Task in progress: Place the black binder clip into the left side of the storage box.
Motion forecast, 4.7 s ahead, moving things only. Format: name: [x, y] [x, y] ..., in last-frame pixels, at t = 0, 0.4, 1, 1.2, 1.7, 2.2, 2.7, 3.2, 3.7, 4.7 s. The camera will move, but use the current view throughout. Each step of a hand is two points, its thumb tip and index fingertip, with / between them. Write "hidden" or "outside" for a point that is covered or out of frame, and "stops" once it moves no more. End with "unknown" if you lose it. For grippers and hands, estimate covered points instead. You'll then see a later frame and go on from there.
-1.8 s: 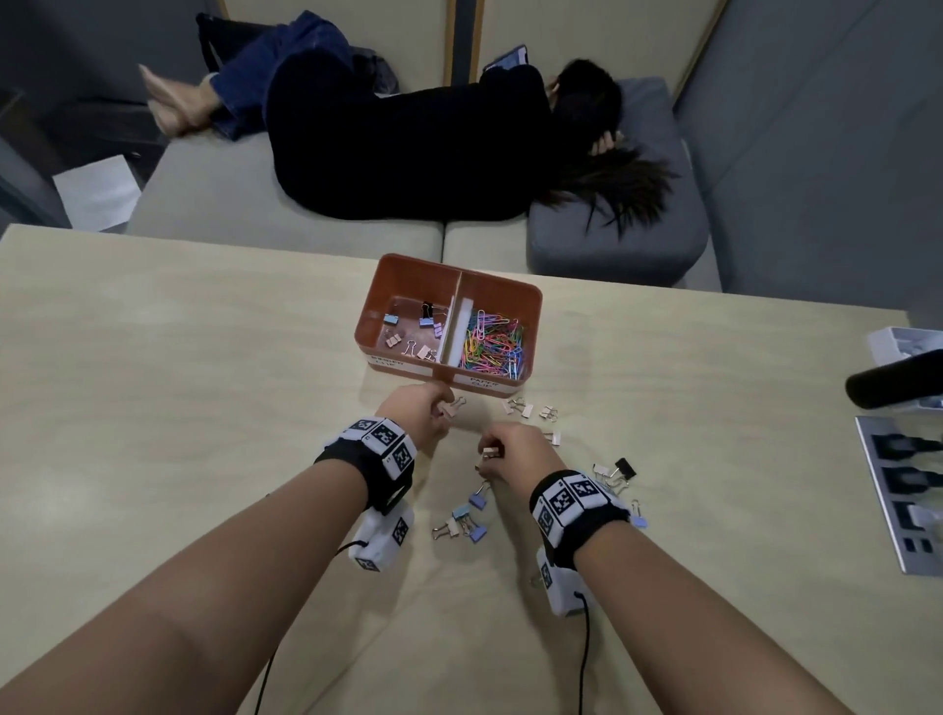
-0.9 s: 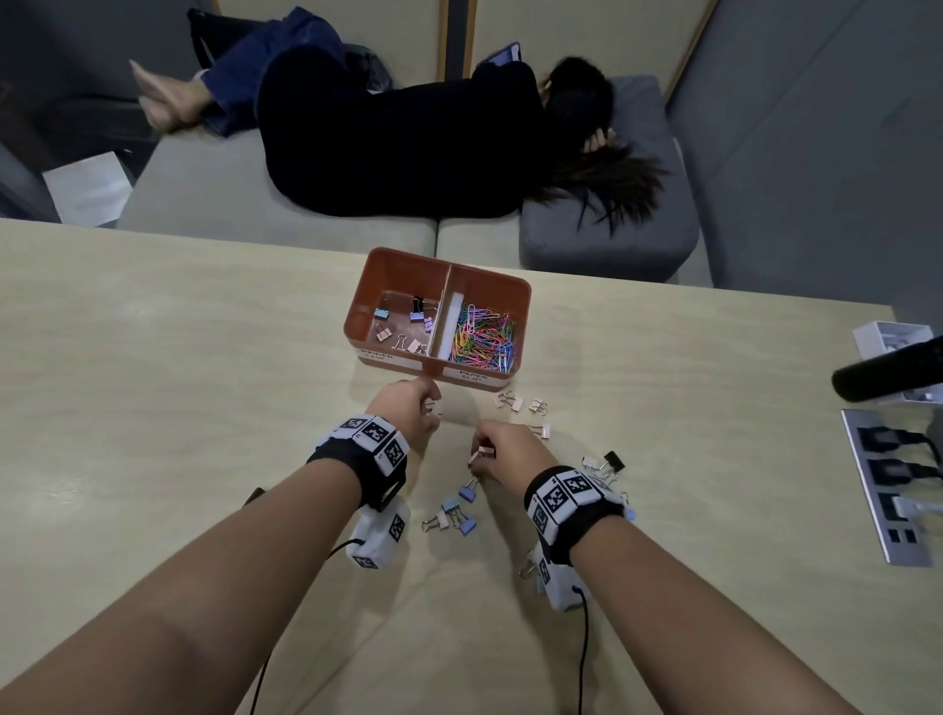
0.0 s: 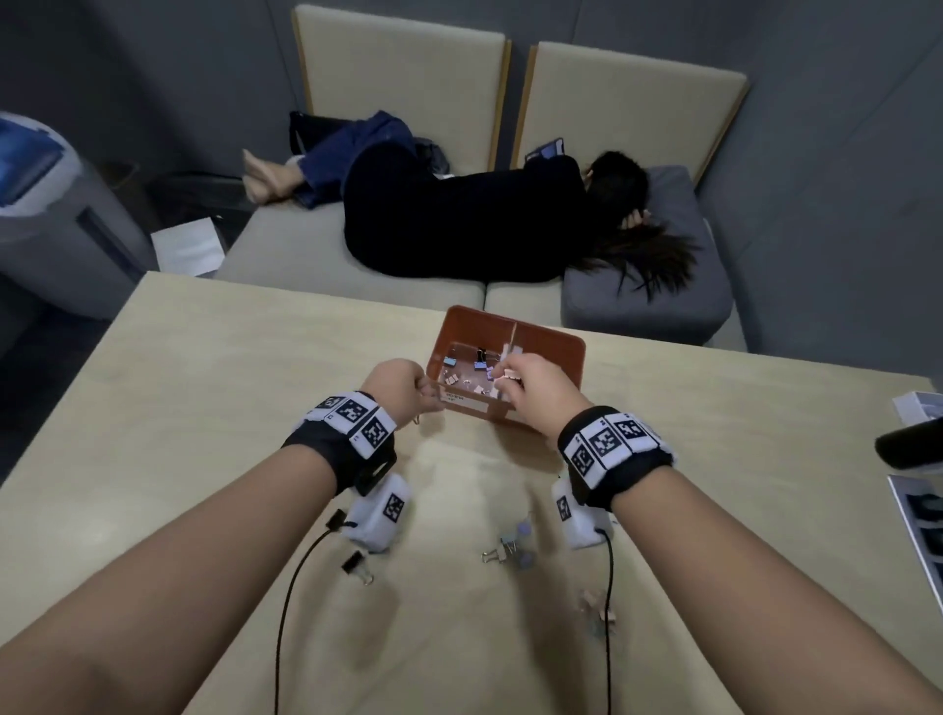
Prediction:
black binder clip: hidden [373, 535] [365, 540] [371, 537] [414, 542] [457, 436] hidden hidden hidden hidden
black binder clip: [355, 565] [355, 565] [355, 565] [355, 565] [361, 561] [404, 459] [467, 365] hidden hidden hidden
pink and light blue binder clips: [501, 551] [501, 551] [501, 551] [501, 551] [501, 551] [501, 551] [501, 551] [501, 551] [488, 545] [470, 548]
left hand: [444, 405]/[424, 403] [444, 357]/[438, 343] [345, 542]/[348, 516] [341, 536]/[334, 527] [358, 573]/[365, 546] [410, 472]/[401, 454] [465, 376]/[463, 363] [499, 542]/[503, 510] [479, 543]/[490, 535] [469, 555]/[469, 534]
right hand: [502, 378]/[493, 377] [488, 331]/[484, 319] [372, 546]/[371, 517] [373, 551]/[381, 527] [419, 551]/[419, 530] [462, 438]/[455, 425] [512, 383]/[503, 377] [518, 528]/[513, 515] [539, 546]/[544, 540] [518, 562]/[516, 544]

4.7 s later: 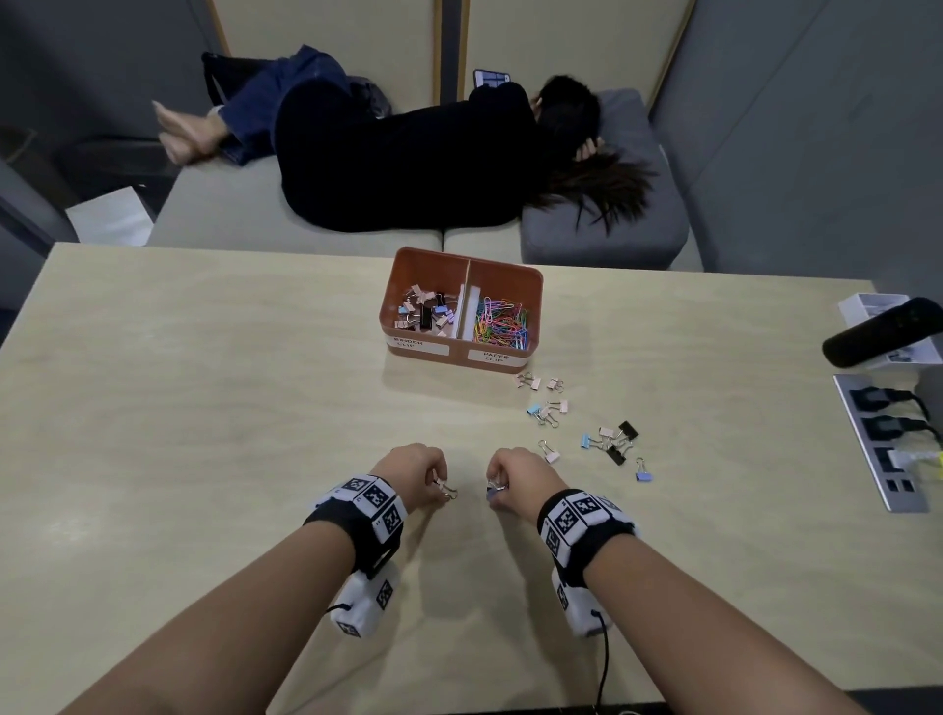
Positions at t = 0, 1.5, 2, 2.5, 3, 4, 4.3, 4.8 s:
pale pink binder clips: [530, 382] [530, 382] [516, 391] [500, 401] [485, 412] [489, 421] [483, 420] [452, 411]
pastel binder clips: [545, 411] [545, 411] [545, 411] [545, 415] [546, 416] [548, 411] [546, 415] [526, 415]
left hand: [443, 494]/[442, 476] [520, 424]/[519, 395] [544, 390]/[541, 394] [501, 418]/[505, 403] [496, 416]/[490, 409] [489, 432]/[487, 419] [490, 432]/[479, 420] [468, 425]/[457, 411]
right hand: [492, 494]/[489, 478] [569, 417]/[569, 380] [567, 407]/[551, 389] [566, 417]/[558, 414] [568, 419]/[565, 416] [547, 424]/[540, 417] [545, 424]/[539, 419] [520, 428]/[517, 422]

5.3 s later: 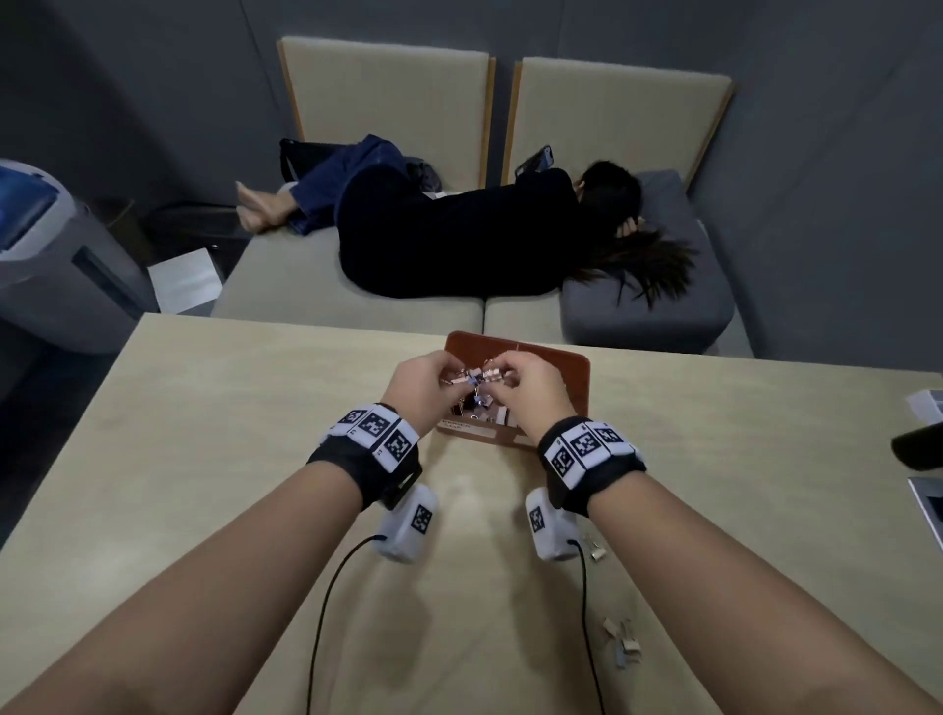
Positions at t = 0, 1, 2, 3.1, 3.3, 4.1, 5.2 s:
black binder clip: hidden hidden [677, 550] [677, 550] [677, 550] [677, 550] [657, 548]
light blue binder clip: [634, 540] [634, 540] [710, 556] hidden hidden hidden hidden
left hand: [470, 383]/[460, 369] [612, 563]/[605, 533] [660, 542]/[654, 515] [626, 515]/[631, 511] [629, 524]/[634, 510] [645, 547]/[641, 530] [643, 550]/[645, 536]
right hand: [482, 389]/[486, 374] [663, 557]/[659, 525] [716, 567]/[709, 554] [681, 541]/[683, 528] [696, 555]/[715, 548] [693, 588]/[691, 573] [704, 591]/[701, 575]

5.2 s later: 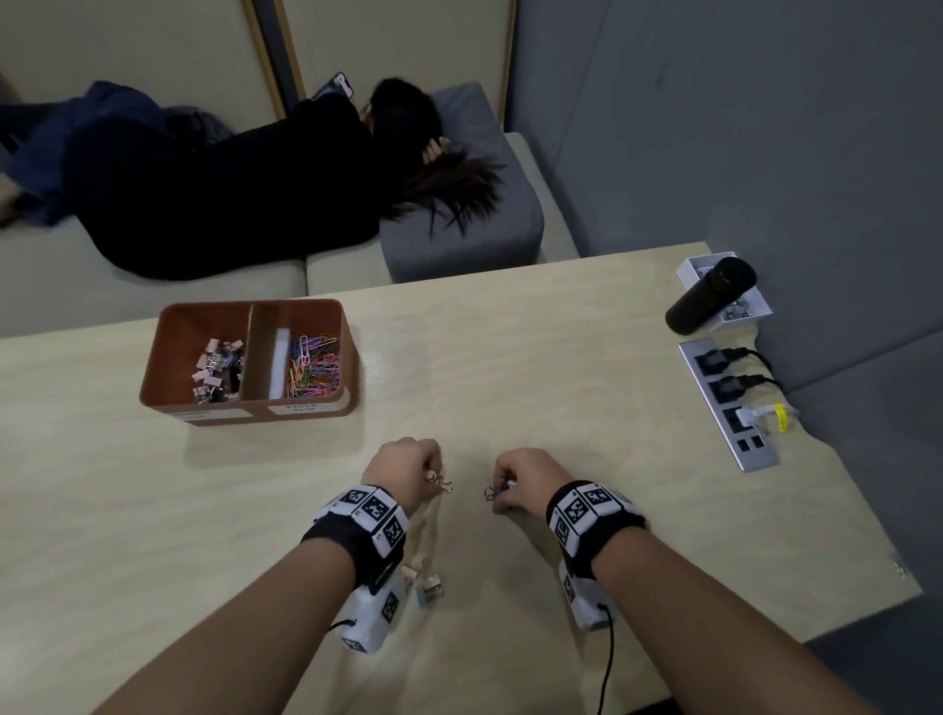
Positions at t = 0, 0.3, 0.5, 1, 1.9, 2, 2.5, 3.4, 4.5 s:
black binder clip: [439, 481] [403, 498] [355, 515] hidden hidden hidden hidden hidden hidden
blue binder clip: [498, 489] [471, 503] [441, 513] hidden hidden hidden hidden hidden hidden
pink and blue binder clips: [426, 585] [426, 585] [426, 585] [426, 585] [426, 585] [426, 585] [424, 573] [290, 481] [270, 488]
black binder clip: hidden hidden hidden hidden [145, 383] [145, 383] [145, 383] [145, 383] [131, 446]
left hand: [438, 484]/[433, 471] [404, 501]/[395, 490] [363, 521]/[349, 503] [144, 373]/[114, 355] [325, 586]/[331, 545] [355, 591]/[363, 543] [399, 574]/[400, 556] [128, 429]/[126, 426] [146, 457]/[138, 453]
right hand: [496, 506]/[496, 491] [472, 518]/[471, 503] [442, 528]/[441, 512] [222, 381]/[224, 373] [407, 583]/[415, 538] [416, 609]/[421, 547] [424, 583]/[424, 564] [278, 496]/[277, 485] [254, 500]/[258, 484]

